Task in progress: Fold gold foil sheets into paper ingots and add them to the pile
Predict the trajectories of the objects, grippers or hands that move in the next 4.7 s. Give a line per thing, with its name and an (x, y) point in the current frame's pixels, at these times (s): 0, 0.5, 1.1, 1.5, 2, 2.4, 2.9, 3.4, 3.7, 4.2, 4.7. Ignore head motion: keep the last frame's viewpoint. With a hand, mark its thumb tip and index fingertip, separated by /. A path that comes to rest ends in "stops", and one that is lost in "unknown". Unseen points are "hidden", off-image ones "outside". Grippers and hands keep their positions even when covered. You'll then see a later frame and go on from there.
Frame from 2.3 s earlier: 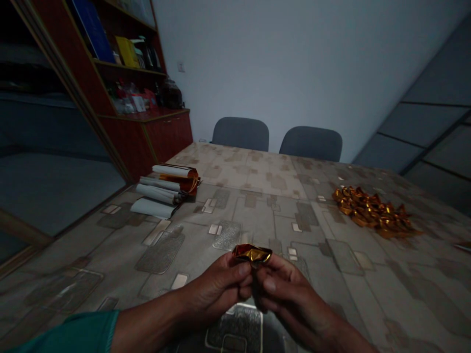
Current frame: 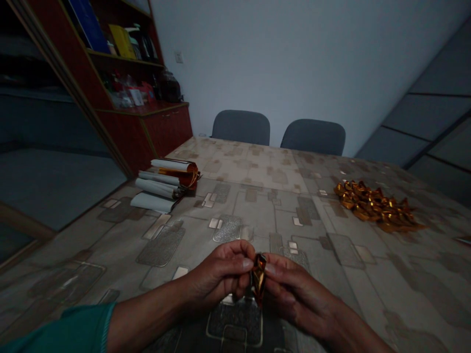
gold foil paper ingot: (258, 277) (258, 276) (259, 278) (259, 280) (257, 271) (256, 273) (257, 270) stops
left hand: (256, 264)/(252, 263) (262, 269)/(253, 266) (259, 272)/(253, 264) (255, 269)/(252, 262) (254, 254)/(249, 263) unknown
right hand: (262, 266)/(264, 275) (262, 266)/(254, 271) (263, 266)/(252, 272) (262, 268)/(261, 283) (262, 263)/(262, 277) (261, 262)/(262, 274) (262, 259)/(267, 276) (262, 260)/(265, 275) (261, 259)/(273, 282) (262, 257)/(263, 272) (260, 259)/(261, 271)

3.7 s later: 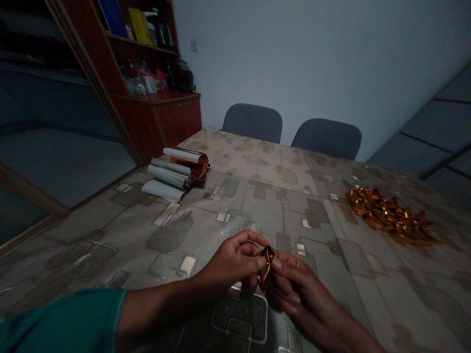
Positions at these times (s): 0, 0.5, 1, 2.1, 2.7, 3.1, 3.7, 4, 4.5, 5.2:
left hand: (272, 258)/(265, 249) (268, 253)/(266, 248) (264, 252)/(261, 252) (271, 265)/(260, 255) (269, 265)/(260, 260) (268, 258)/(261, 258) (267, 256)/(260, 254) (266, 257)/(262, 254) (263, 260)/(261, 249) (264, 255)/(266, 239)
right hand: (271, 257)/(281, 282) (272, 256)/(272, 270) (270, 257)/(269, 269) (264, 264)/(262, 272) (263, 260)/(262, 271) (265, 257)/(262, 273) (266, 259)/(259, 270) (267, 257)/(260, 268) (276, 251)/(264, 261) (278, 243)/(266, 258)

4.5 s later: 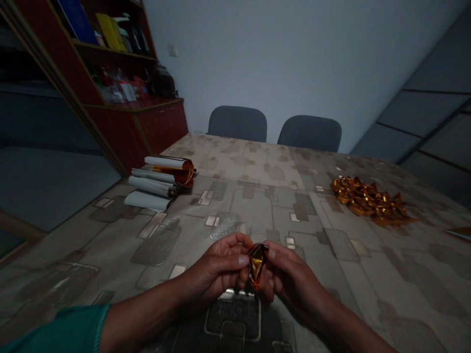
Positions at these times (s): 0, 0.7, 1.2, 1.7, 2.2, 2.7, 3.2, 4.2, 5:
gold foil paper ingot: (256, 266) (258, 256) (261, 248) (259, 248) (255, 246) (254, 266) (255, 275) (253, 272) (252, 272)
left hand: (251, 259)/(250, 248) (251, 254)/(254, 238) (252, 252)/(246, 234) (255, 256)/(249, 236) (250, 244)/(249, 232) (253, 254)/(252, 245) (253, 261)/(249, 255) (258, 264)/(247, 258) (257, 268)/(246, 257)
right hand: (263, 249)/(253, 260) (265, 241)/(256, 256) (256, 260)/(250, 241) (256, 260)/(250, 243) (255, 262)/(258, 248) (260, 256)/(256, 267) (260, 270)/(250, 270) (256, 269)/(242, 263) (253, 266)/(245, 268)

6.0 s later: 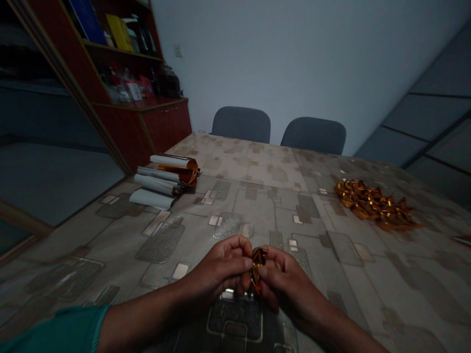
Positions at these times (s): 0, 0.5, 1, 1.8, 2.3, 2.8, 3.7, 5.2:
gold foil paper ingot: (257, 270) (258, 270) (257, 266) (257, 270) (258, 278) (259, 258) (257, 245) (257, 241)
left hand: (258, 261)/(250, 258) (258, 265)/(250, 258) (255, 259)/(251, 247) (253, 266)/(255, 250) (256, 274)/(265, 255) (254, 259)/(254, 248) (257, 260)/(253, 233) (255, 246)/(246, 228)
right hand: (255, 266)/(248, 267) (253, 265)/(252, 269) (256, 260)/(253, 262) (264, 254)/(264, 267) (265, 279)/(255, 258) (265, 261)/(258, 240) (266, 256)/(269, 263) (277, 245)/(280, 238)

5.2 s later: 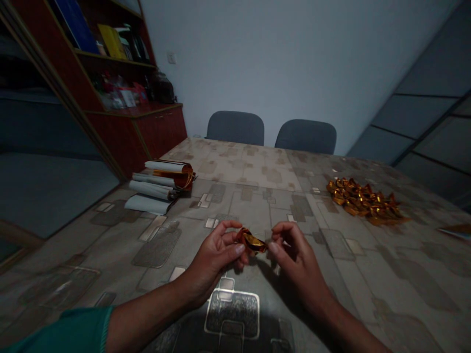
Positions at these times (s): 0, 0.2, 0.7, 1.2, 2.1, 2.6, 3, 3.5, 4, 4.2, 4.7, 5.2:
gold foil paper ingot: (252, 241) (252, 248) (250, 255) (251, 260) (249, 253) (256, 250) (272, 238) (331, 213) (320, 204) (321, 204) (319, 199) (325, 196)
left hand: (249, 246)/(242, 229) (248, 250)/(249, 230) (251, 254)/(259, 241) unknown
right hand: (270, 244)/(274, 237) (256, 270)/(258, 257) (245, 277)/(243, 262) (254, 281)/(247, 262) (253, 271)/(249, 264) (256, 261)/(253, 255) (270, 245)/(266, 235) (326, 216)/(324, 209) (322, 222)/(324, 216) (315, 223)/(315, 216) (314, 212)/(318, 207) (315, 207)/(315, 203)

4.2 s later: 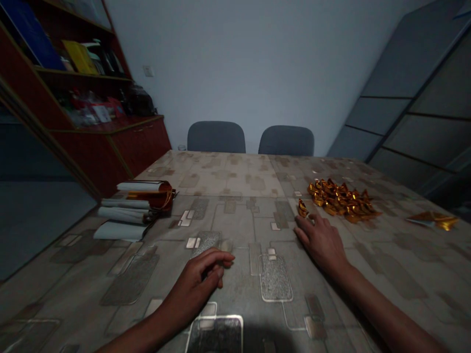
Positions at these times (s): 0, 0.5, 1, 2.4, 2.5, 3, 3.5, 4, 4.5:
gold foil paper ingot: (302, 208) (301, 203) (306, 200) (267, 215) (264, 217) (236, 257) (235, 264) (233, 271) (227, 276)
left hand: (225, 265)/(234, 262) (225, 267)/(234, 265) (225, 266)/(235, 266) (227, 263)/(235, 260) (228, 263)/(234, 257) (224, 255)/(221, 247) (226, 261)/(227, 251) (231, 274)/(235, 262) unknown
right hand: (299, 228)/(298, 220) (297, 216)/(300, 211) (298, 211)/(298, 207) (274, 222)/(263, 208) (269, 222)/(262, 218) (243, 255)/(243, 255) (244, 267)/(237, 267) (234, 265)/(231, 269) (235, 276)/(234, 288)

